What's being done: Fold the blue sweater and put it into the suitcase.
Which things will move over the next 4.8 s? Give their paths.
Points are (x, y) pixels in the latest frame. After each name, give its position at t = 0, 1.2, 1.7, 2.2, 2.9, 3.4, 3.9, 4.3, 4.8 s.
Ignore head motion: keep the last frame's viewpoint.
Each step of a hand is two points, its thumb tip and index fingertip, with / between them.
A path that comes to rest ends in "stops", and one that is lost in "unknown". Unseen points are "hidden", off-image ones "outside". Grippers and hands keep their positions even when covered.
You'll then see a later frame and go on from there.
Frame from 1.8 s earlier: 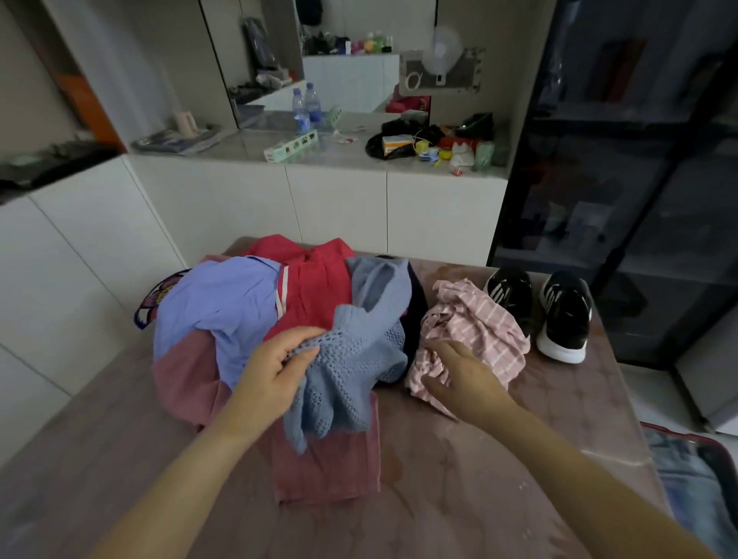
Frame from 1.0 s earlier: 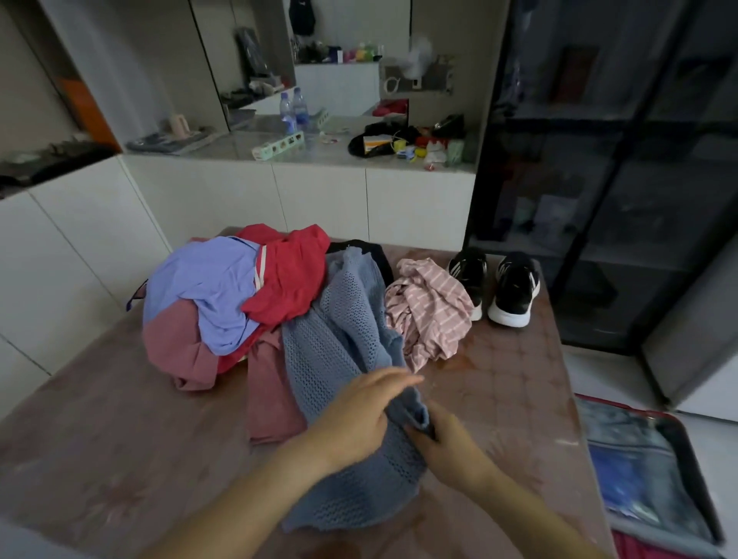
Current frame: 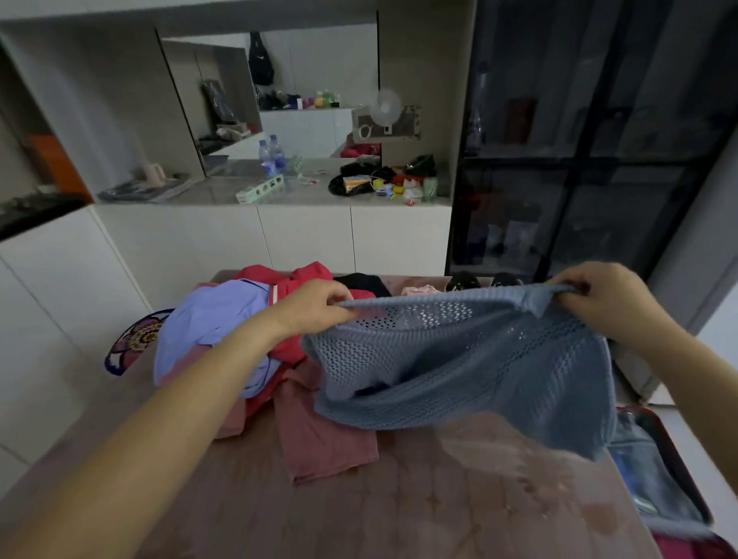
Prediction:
blue knit sweater: (461, 363) (429, 326) (467, 313) (419, 377) (417, 434) (418, 448) (446, 516) (452, 500) (434, 457)
left hand: (355, 312)/(350, 317) (323, 227)/(307, 254) (343, 132)/(360, 158) (333, 234)/(326, 252) (318, 439)/(301, 409) (305, 512)/(311, 489) (316, 543)/(307, 546) (342, 399)/(339, 380) (264, 357)/(257, 367)
right hand: (559, 295)/(544, 294) (590, 222)/(607, 250) (678, 121)/(692, 181) (521, 235)/(546, 254) (514, 452)/(526, 423) unknown

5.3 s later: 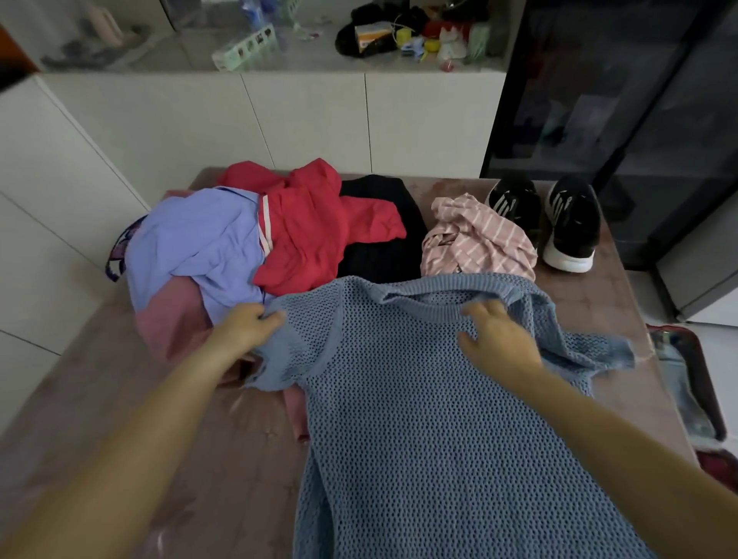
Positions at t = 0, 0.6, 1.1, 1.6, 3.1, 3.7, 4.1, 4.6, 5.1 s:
blue knit sweater: (444, 421) (479, 448) (472, 468) (475, 461) (503, 452) (515, 448) (483, 447) (466, 430) (461, 407)
left hand: (281, 313)/(259, 332) (352, 313)/(353, 289) (333, 283)/(338, 280) (345, 283)/(337, 273) (599, 364)/(594, 331) (578, 242)/(599, 247) (462, 292)/(481, 312) (426, 278)/(423, 263) (391, 271)/(388, 274)
right hand: (461, 327)/(463, 307) (330, 537)/(351, 524) outside outside (634, 517)/(663, 510) outside outside (548, 312)/(538, 313) (471, 280)/(472, 263)

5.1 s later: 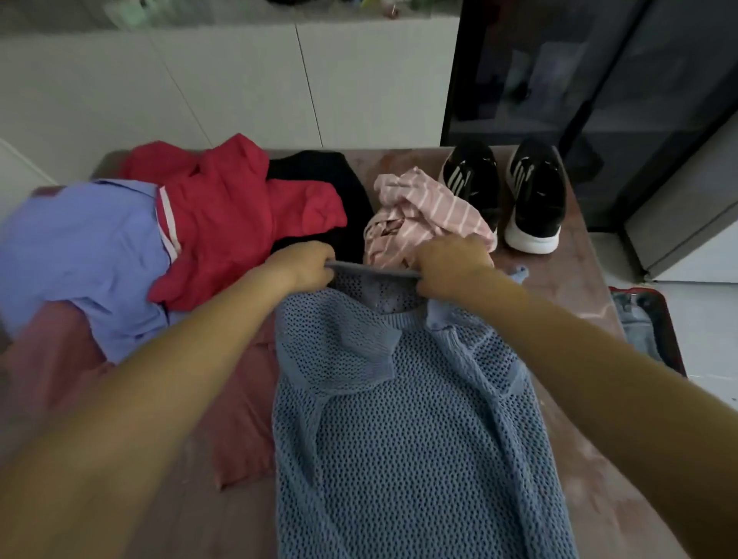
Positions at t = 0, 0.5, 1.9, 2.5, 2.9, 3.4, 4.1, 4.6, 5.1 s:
blue knit sweater: (415, 426) (413, 417) (434, 501) (444, 530) outside outside outside outside outside
left hand: (329, 270)/(325, 274) (325, 300)/(317, 284) (333, 391)/(335, 346) (314, 480)/(319, 442) outside (356, 552)/(344, 479) outside/(400, 508) outside/(570, 522) outside/(472, 479)
right hand: (421, 276)/(422, 253) (460, 290)/(462, 247) (509, 378)/(493, 331) (571, 488)/(583, 451) outside outside/(489, 496) outside/(441, 550) (570, 552)/(603, 501) (562, 553)/(639, 504)

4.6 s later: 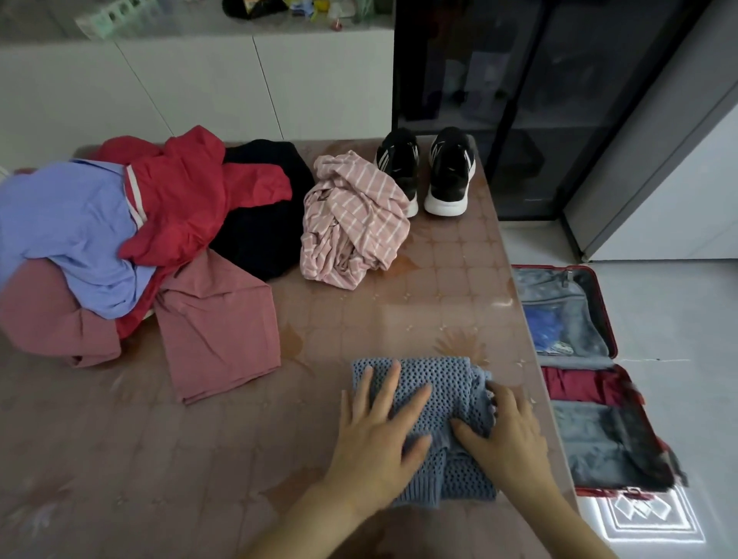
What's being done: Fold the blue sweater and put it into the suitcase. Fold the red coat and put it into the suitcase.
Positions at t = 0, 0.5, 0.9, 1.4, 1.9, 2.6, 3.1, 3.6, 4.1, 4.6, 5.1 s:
blue knit sweater: (427, 426) (419, 428) (429, 441) (648, 465) (734, 449) (576, 424) (562, 415) stops
left hand: (429, 429)/(434, 378) (409, 419)/(371, 363) (426, 429)/(380, 372) (651, 461)/(556, 370) (724, 449)/(668, 415) (568, 422)/(552, 396) (555, 436)/(553, 419) (552, 432)/(550, 415) (585, 421)/(578, 395) (665, 352)/(626, 323) (324, 309)/(309, 279)
right hand: (453, 421)/(483, 388) (438, 413)/(502, 382) (440, 431)/(461, 418) (675, 475)/(651, 459) outside/(719, 457) (569, 430)/(570, 433) (568, 435)/(570, 425) (560, 433)/(562, 418) (604, 454)/(614, 414) (718, 416)/outside (417, 367)/(385, 321)

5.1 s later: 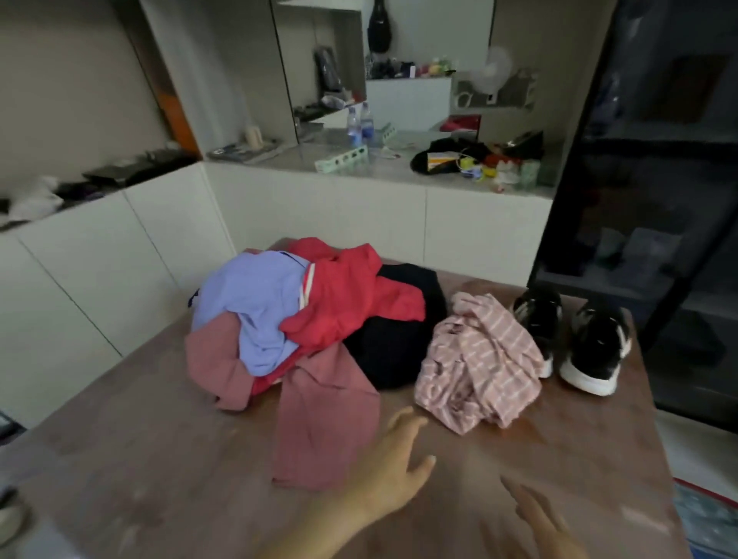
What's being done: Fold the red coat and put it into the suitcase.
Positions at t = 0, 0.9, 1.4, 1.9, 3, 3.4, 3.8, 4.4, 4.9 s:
red hooded coat with white stripes: (340, 294) (331, 279) (364, 376) (437, 479) (515, 540) (503, 553) (516, 482) (503, 440) (395, 384)
left hand: (432, 450)/(425, 410) (343, 335)/(346, 337) (435, 537)/(442, 522) (376, 484)/(382, 444) (406, 325)/(388, 334) (582, 366)/(590, 355) (453, 346)/(449, 324) (366, 329)/(360, 327) (239, 313)/(233, 312)
right hand: outside/(493, 493) (393, 447)/(420, 397) (423, 445)/(435, 415) outside outside (503, 444)/(560, 365) (678, 425)/(666, 379) (680, 317)/(654, 327) (539, 252)/(548, 232)

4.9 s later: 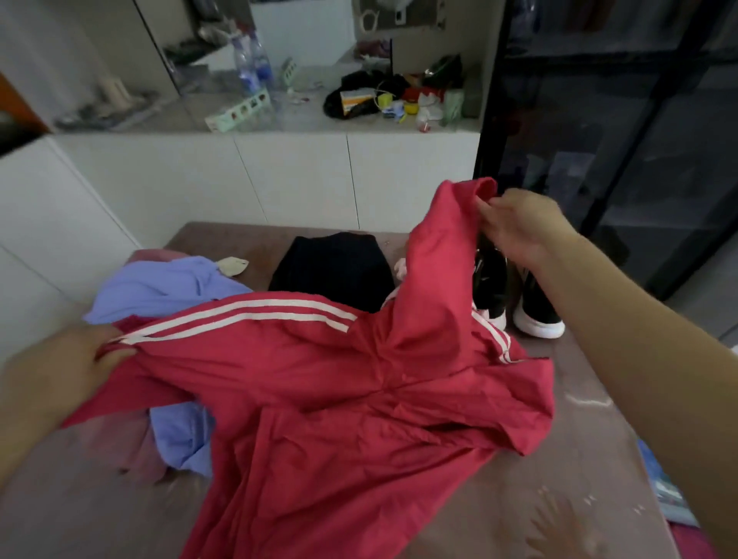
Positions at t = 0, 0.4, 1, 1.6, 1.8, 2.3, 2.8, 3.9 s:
red hooded coat with white stripes: (352, 403) (354, 404) (367, 390) (355, 379) (363, 389) (340, 410) (352, 501) (384, 507)
left hand: (134, 351)/(124, 352) (256, 357)/(243, 331) (350, 281)/(333, 292) (365, 249)/(341, 216) (344, 367)/(329, 333) (384, 545)/(377, 506) outside/(349, 554) outside/(236, 507)
right hand: (484, 207)/(492, 183) (387, 297)/(413, 317) (411, 280)/(423, 266) (406, 350)/(412, 336) (421, 451)/(421, 423) (582, 392)/(598, 381) outside outside

